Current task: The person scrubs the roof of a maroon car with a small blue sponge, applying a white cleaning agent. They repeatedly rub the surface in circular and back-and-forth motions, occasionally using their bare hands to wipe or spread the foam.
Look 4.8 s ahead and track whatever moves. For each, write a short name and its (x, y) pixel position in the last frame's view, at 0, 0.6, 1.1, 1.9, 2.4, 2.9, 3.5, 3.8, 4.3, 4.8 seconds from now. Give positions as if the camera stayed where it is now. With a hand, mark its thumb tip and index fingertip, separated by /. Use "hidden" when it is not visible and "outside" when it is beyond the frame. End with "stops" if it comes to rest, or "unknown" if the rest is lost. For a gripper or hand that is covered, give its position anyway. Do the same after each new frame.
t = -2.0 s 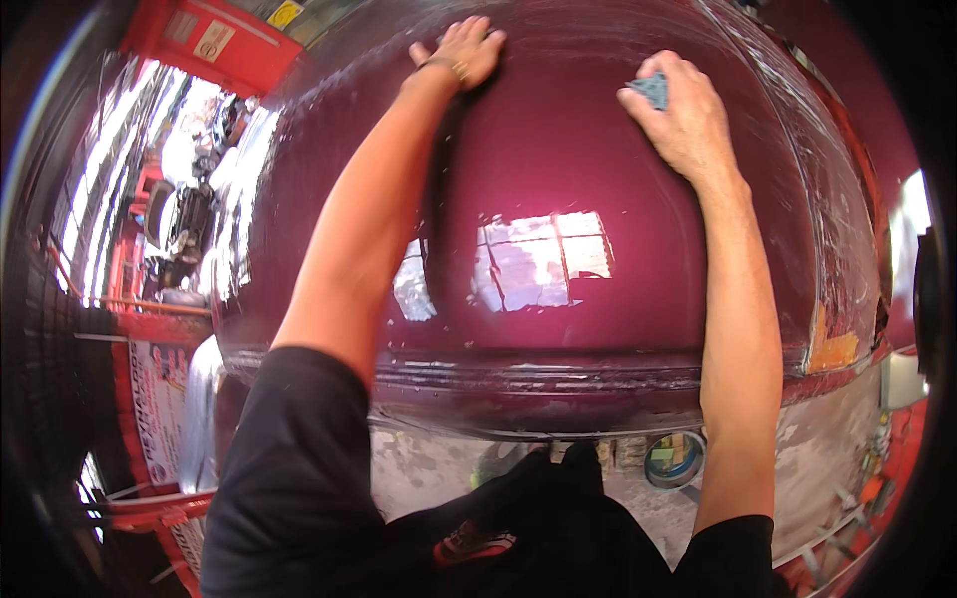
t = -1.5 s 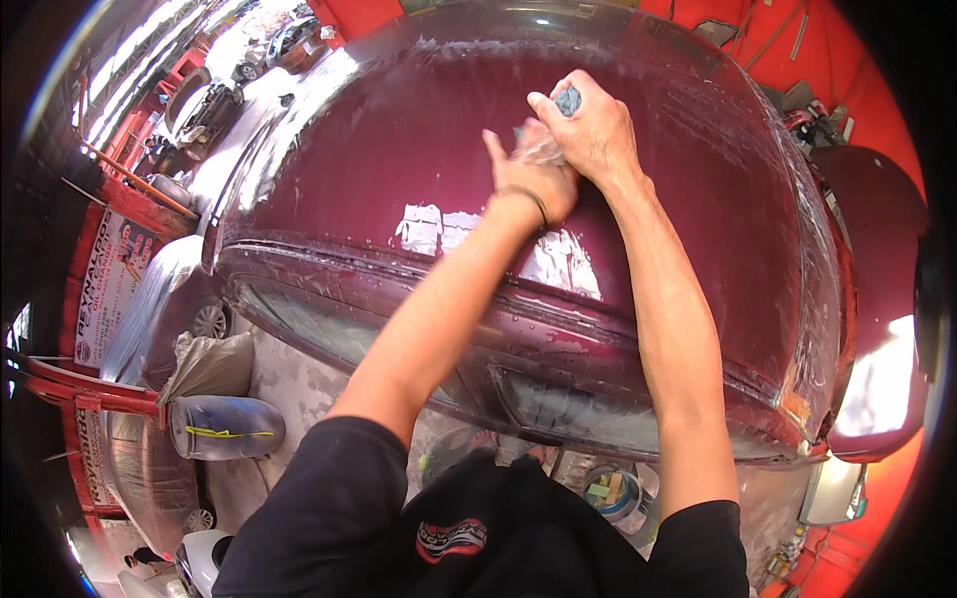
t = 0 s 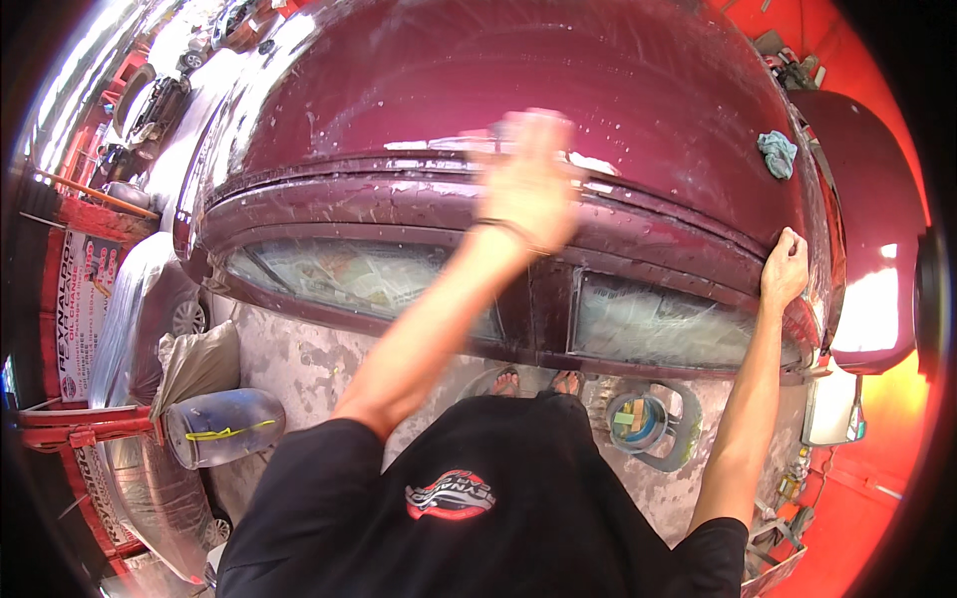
dark grey sanding sponge block: hidden (477, 137) (333, 143) (619, 168) (677, 181) (658, 144) (644, 102) (619, 85) (585, 66) (556, 36)
left hand: (557, 164)/(543, 119) (540, 160)/(520, 119) (398, 135)/(376, 116) (629, 189)/(629, 141) (687, 200)/(695, 159) (674, 170)/(677, 129) (659, 137)/(655, 99) (596, 20)/(581, 2) (593, 84)/(588, 53) (583, 35)/(559, 18)
right hand: (787, 227)/(790, 231) (785, 228)/(788, 229) (775, 228)/(779, 223) (775, 237)/(780, 231) (775, 241)/(780, 234) (773, 241)/(779, 235) (776, 240)/(781, 232) (769, 241)/(774, 232) (778, 231)/(779, 226) (838, 275)/(841, 262)

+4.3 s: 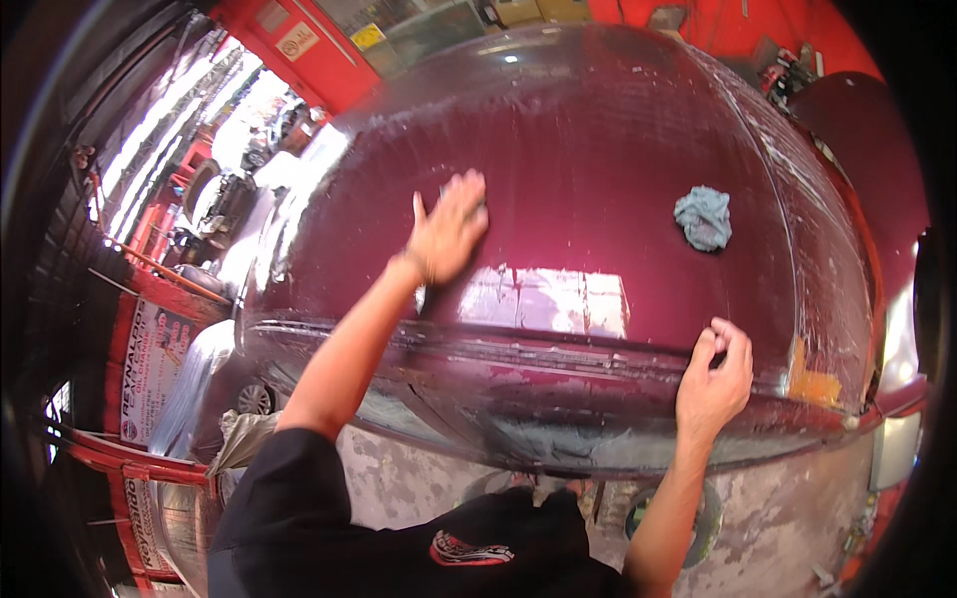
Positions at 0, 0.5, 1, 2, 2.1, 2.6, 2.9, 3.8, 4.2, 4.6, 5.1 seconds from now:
dark grey sanding sponge block: (471, 206) (418, 199) (411, 232) (378, 312) (360, 292) (357, 306) (357, 214) (343, 240) (337, 250) (334, 267) (329, 289)
left hand: (477, 225)/(477, 189) (426, 196)/(427, 173) (409, 239)/(415, 206) (349, 289)/(394, 269) (330, 278)/(368, 254) (322, 208)/(318, 198) (341, 197)/(336, 186) (335, 202)/(328, 192) (326, 207)/(323, 197) (330, 202)/(331, 191) (331, 201)/(333, 188)
right hand: (713, 330)/(717, 320) (787, 380)/(802, 353) (780, 412)/(814, 387) (344, 306)/(386, 263) (334, 284)/(361, 260) (364, 326)/(347, 296) (351, 238)/(354, 209) (358, 182)/(364, 164) (340, 258)/(336, 238) (338, 238)/(339, 216) (333, 264)/(332, 238)

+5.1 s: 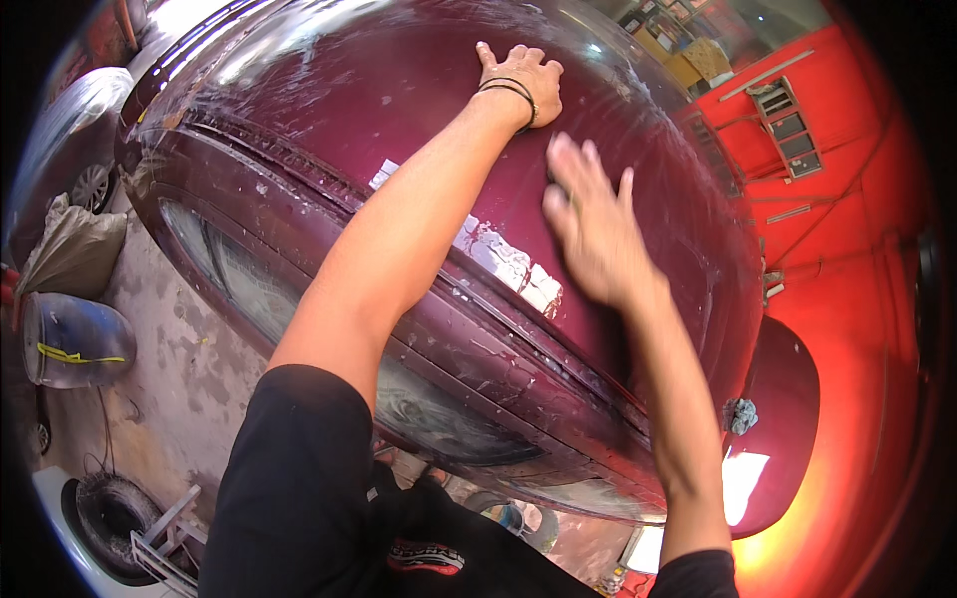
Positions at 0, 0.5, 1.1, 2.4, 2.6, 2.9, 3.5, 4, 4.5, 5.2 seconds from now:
dark grey sanding sponge block: (524, 240) (509, 285) (573, 313) (701, 211) (711, 202) (666, 312) (686, 329) (694, 348) (720, 304) (702, 410)
left hand: (549, 86)/(551, 68) (553, 85)/(552, 65) (537, 80)/(534, 59) (537, 84)/(536, 61) (559, 100)/(556, 75) (535, 88)/(521, 57) (578, 153)/(547, 98) (554, 142)/(535, 92) (536, 132)/(523, 82) (649, 232)/(673, 189)
right hand: (555, 208)/(560, 159) (500, 334)/(487, 267) (574, 336)/(567, 279) (671, 223)/(668, 193) (702, 201)/(703, 188) (670, 319)/(669, 280) (688, 334)/(692, 295) (693, 363)/(696, 328) (719, 313)/(721, 285) (705, 419)/(706, 387)

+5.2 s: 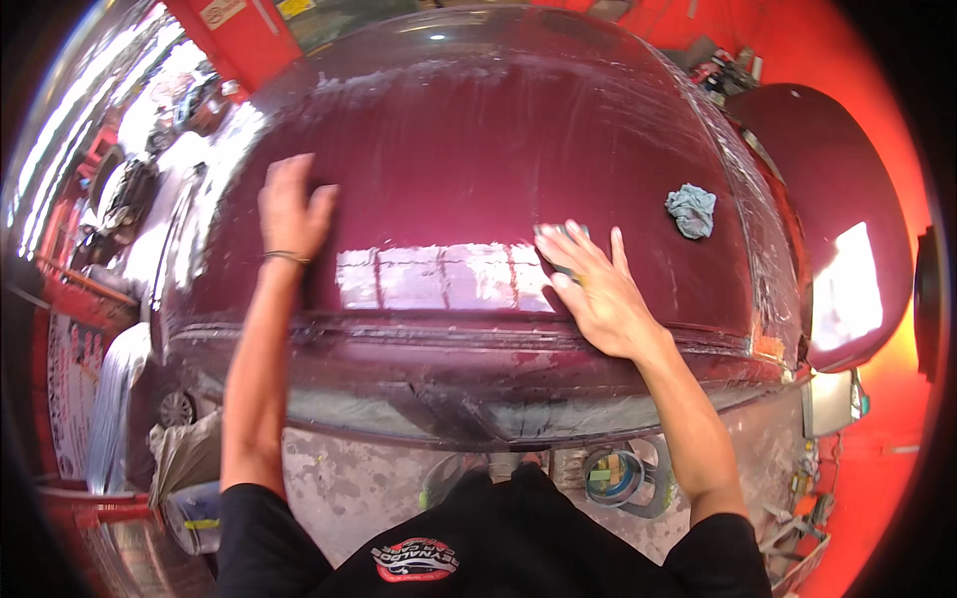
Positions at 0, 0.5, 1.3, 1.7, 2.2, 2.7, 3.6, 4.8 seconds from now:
crumpled light blue cloth: (691, 209) (693, 208) (428, 150) (634, 153) (700, 174) (703, 178) (695, 174) (548, 136)
dark grey sanding sponge block: (559, 260) (580, 197) (515, 271) (433, 253) hidden hidden hidden (550, 236)
left hand: (333, 192)/(312, 158) (578, 199)/(580, 169) (539, 285)/(523, 236) (483, 271)/(459, 226) (465, 276)/(442, 233) (531, 276)/(516, 229) (558, 333)/(538, 284) (566, 241)/(554, 197)
right hand: (561, 267)/(551, 232) (670, 196)/(695, 179) (417, 160)/(439, 158) (615, 149)/(628, 141) (683, 170)/(696, 154) (688, 172)/(699, 157) (679, 168)/(692, 152) (531, 135)/(559, 144)

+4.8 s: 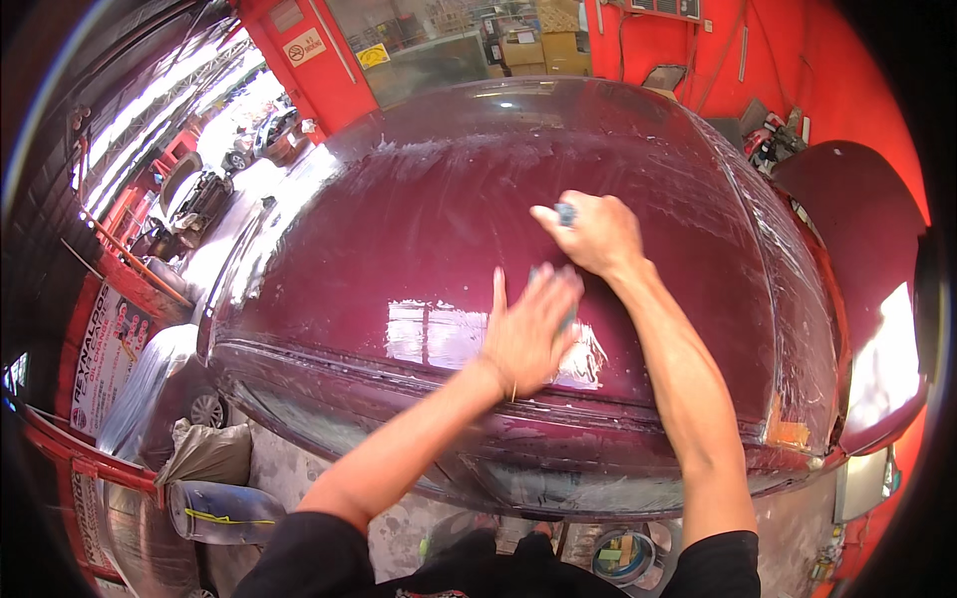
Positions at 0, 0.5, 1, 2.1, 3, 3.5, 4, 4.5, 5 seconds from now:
crumpled light blue cloth: (565, 214) (635, 230) (638, 233) (649, 233) (628, 231) stops
dark grey sanding sponge block: (564, 311) (506, 281) (436, 315) hidden hidden hidden hidden hidden hidden
left hand: (578, 317)/(573, 273) (509, 298)/(508, 255) (445, 328)/(442, 284) (395, 198)/(392, 180) (406, 161)/(402, 156) (426, 151)/(424, 143) (395, 171)/(393, 171) (405, 164)/(402, 158) (407, 168)/(402, 160)
right hand: (550, 213)/(580, 221) (622, 231)/(633, 214) (626, 234)/(632, 214) (632, 232)/(637, 217) (622, 233)/(628, 215) stops

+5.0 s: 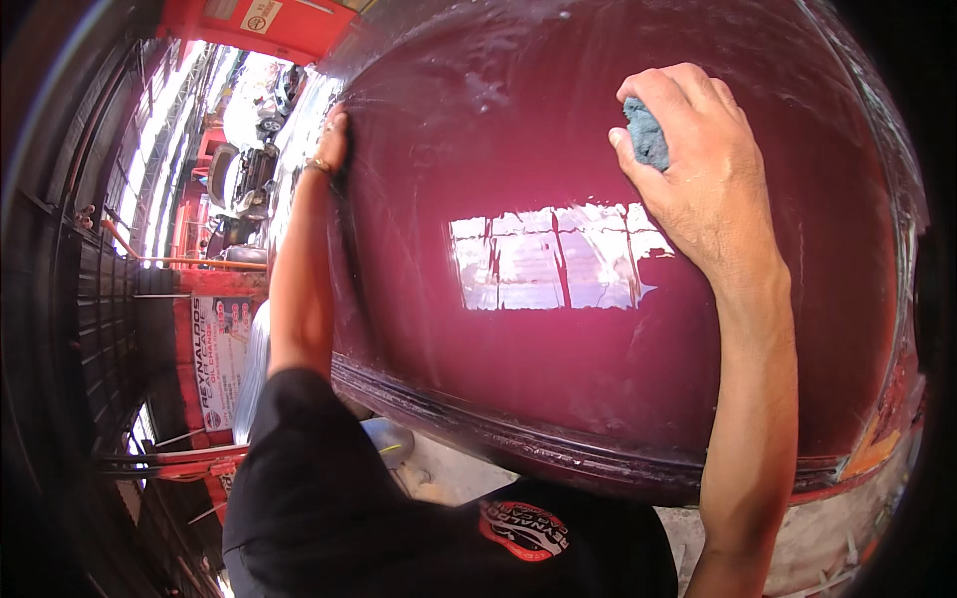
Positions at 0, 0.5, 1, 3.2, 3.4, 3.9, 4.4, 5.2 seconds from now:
crumpled light blue cloth: (646, 133) (651, 135) (654, 125) (628, 127) (513, 220) (653, 127) (863, 335) (845, 474)
dark grey sanding sponge block: hidden hidden (545, 108) (544, 218) (523, 237) (471, 282) hidden hidden
left hand: (353, 107)/(352, 95) (461, 63)/(453, 37) (549, 129)/(549, 75) (556, 285)/(570, 206) (501, 286)/(506, 217) (486, 312)/(483, 247) (480, 372)/(473, 311) (579, 403)/(580, 333)
right hand: (632, 130)/(637, 97) (636, 134)/(643, 101) (640, 126)/(648, 98) (592, 121)/(590, 91) (474, 233)/(507, 208) (625, 121)/(645, 98) (841, 320)/(858, 290) (860, 467)/(869, 455)

